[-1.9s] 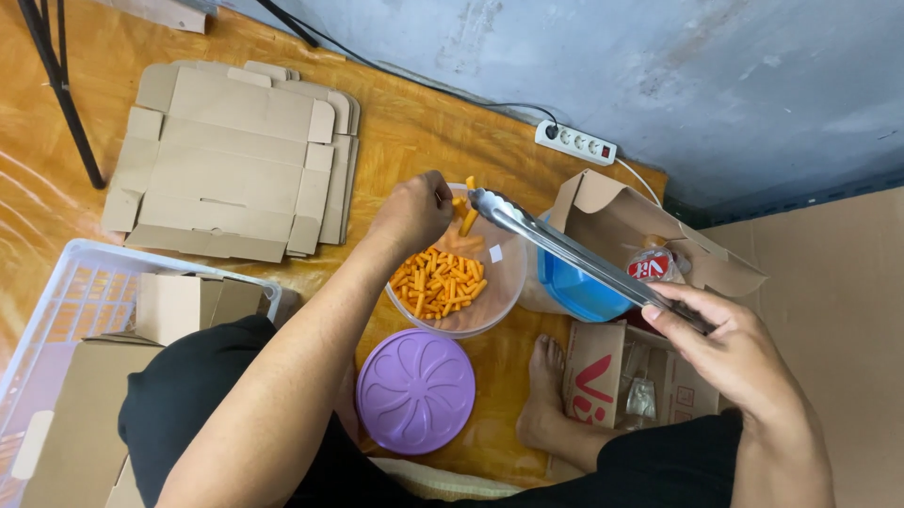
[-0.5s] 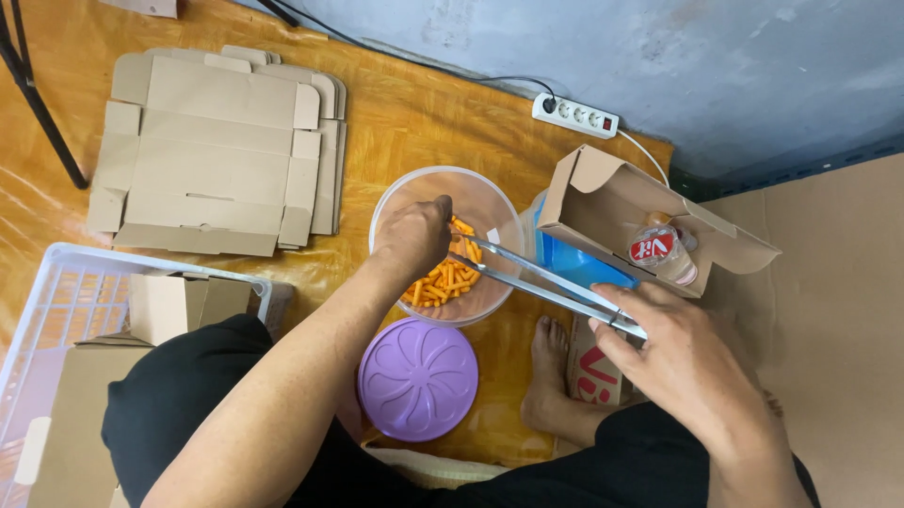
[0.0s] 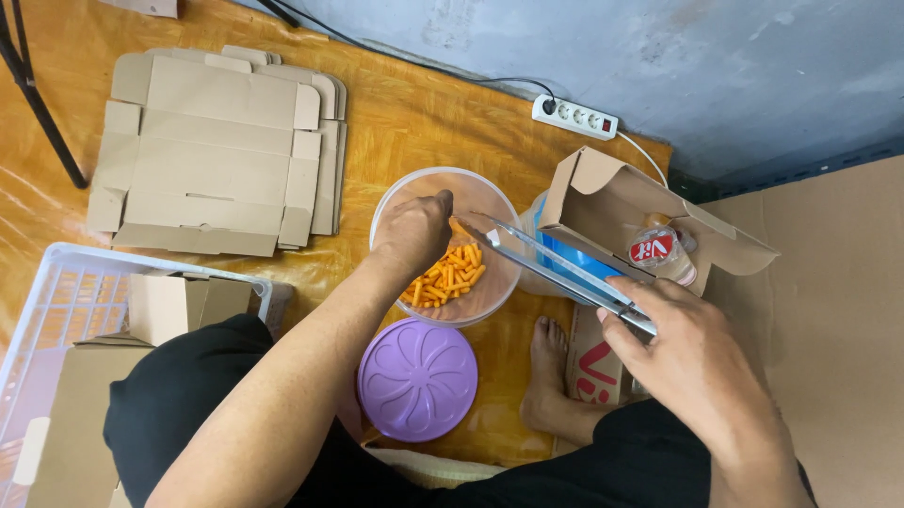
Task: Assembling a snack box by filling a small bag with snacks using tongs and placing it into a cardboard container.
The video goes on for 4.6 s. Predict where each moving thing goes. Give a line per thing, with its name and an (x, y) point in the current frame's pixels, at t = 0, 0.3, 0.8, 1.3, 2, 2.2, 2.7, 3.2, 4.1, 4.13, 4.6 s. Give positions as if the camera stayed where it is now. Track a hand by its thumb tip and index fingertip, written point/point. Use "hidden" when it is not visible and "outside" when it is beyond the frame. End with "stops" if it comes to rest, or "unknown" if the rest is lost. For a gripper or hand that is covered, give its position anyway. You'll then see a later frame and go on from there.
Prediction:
metal tongs: (558, 272) (570, 273) (470, 286) (450, 282) (538, 287) (584, 282) (555, 279) (594, 246) (613, 139) (614, 134) (654, 98)
small clear snack bag: (462, 234) (443, 223) (446, 213) (441, 215) (436, 217) (443, 219) (461, 225) (453, 223) (549, 242) (555, 246) (684, 319)
left hand: (423, 223)/(435, 217) (404, 206)/(415, 194) (423, 205)/(424, 193) (424, 212)/(424, 192) (404, 203)/(416, 194) (412, 205)/(422, 192) (429, 212)/(435, 207) (428, 195)/(428, 197) (483, 193)/(485, 207) (487, 197)/(488, 210) (534, 231)/(536, 245)
right hand: (608, 314)/(609, 280) (621, 315)/(627, 286) (494, 306)/(509, 306) (466, 302)/(482, 296) (591, 315)/(592, 301) (652, 330)/(649, 304) (612, 329)/(610, 293) (650, 311)/(657, 281) (668, 280)/(647, 259) (666, 279)/(642, 257) (602, 281)/(634, 282)

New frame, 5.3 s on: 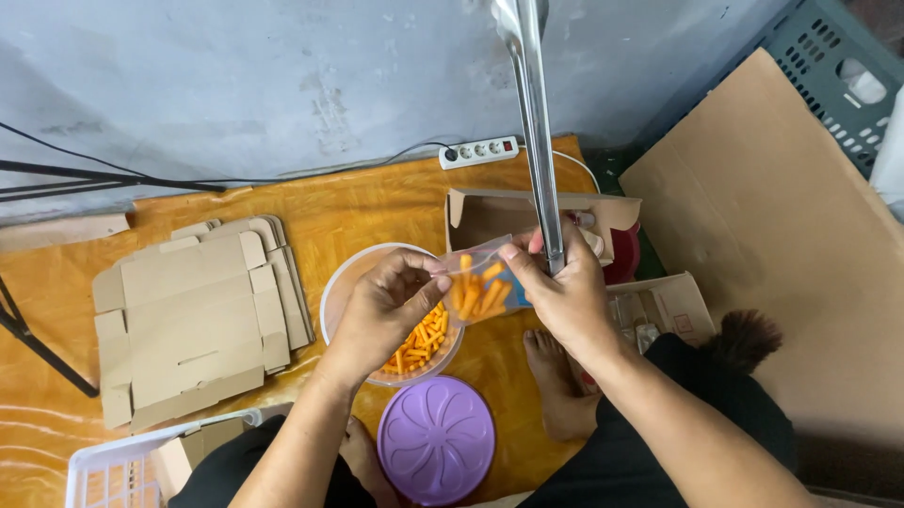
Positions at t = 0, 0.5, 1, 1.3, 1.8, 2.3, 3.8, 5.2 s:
metal tongs: (535, 127) (518, 131) (508, 134) (502, 137) (670, 100) (704, 119) (723, 167) (767, 171)
small clear snack bag: (480, 286) (470, 300) (472, 300) (483, 305) (509, 281) (502, 231) stops
round purple lid: (436, 440) (436, 440) (436, 440) (436, 440) (436, 440) (436, 440) (469, 449) (387, 308)
left hand: (448, 285)/(443, 269) (431, 271)/(430, 269) (439, 278)/(438, 273) (449, 282)/(448, 277) (474, 276)/(474, 280) (454, 284)/(454, 280) (434, 411)/(443, 389) (317, 310)/(315, 312)
right hand: (512, 247)/(536, 250) (503, 258)/(525, 261) (495, 261)/(521, 260) (499, 264)/(524, 263) (590, 202)/(607, 214) (620, 198)/(634, 210) (659, 195)/(678, 207) (682, 214)/(695, 233)

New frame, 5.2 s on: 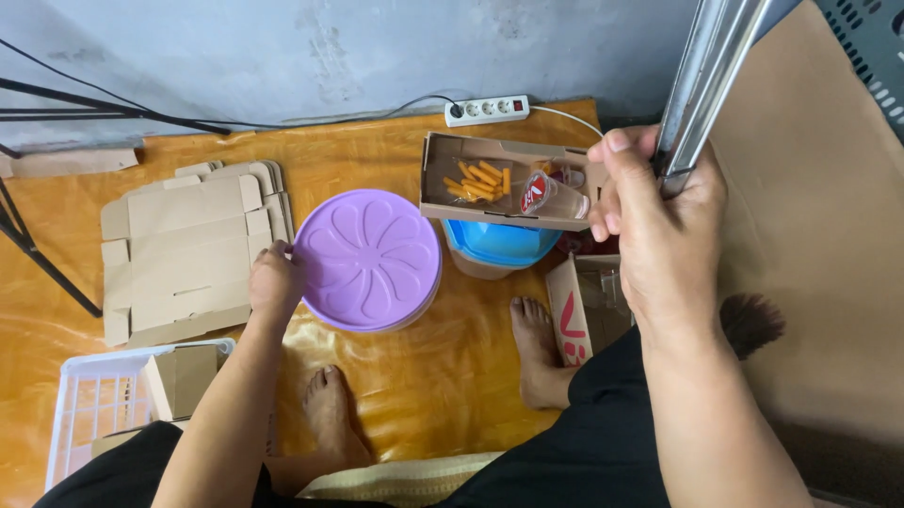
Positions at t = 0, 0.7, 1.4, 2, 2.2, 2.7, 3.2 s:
metal tongs: (710, 85) (680, 40) (640, 100) (609, 99) (572, 80) (420, 107) (398, 123)
small clear snack bag: (477, 182) (477, 182) (477, 182) (460, 181) (429, 182) (322, 226) (328, 244)
open cardboard snack box: (508, 182) (508, 182) (512, 181) (494, 180) (462, 178) (344, 219) (350, 234)
left hand: (292, 250)/(292, 254) (378, 185)/(362, 176) (410, 101)/(420, 142) (397, 105)/(402, 150) (350, 99)/(361, 146) (199, 144)/(240, 193) (218, 200)/(263, 213)
right hand: (615, 139)/(629, 162) (640, 124)/(656, 140) (625, 121)/(623, 161) (597, 123)/(594, 156) (560, 115)/(570, 144) (419, 142)/(452, 165) (404, 161)/(427, 172)

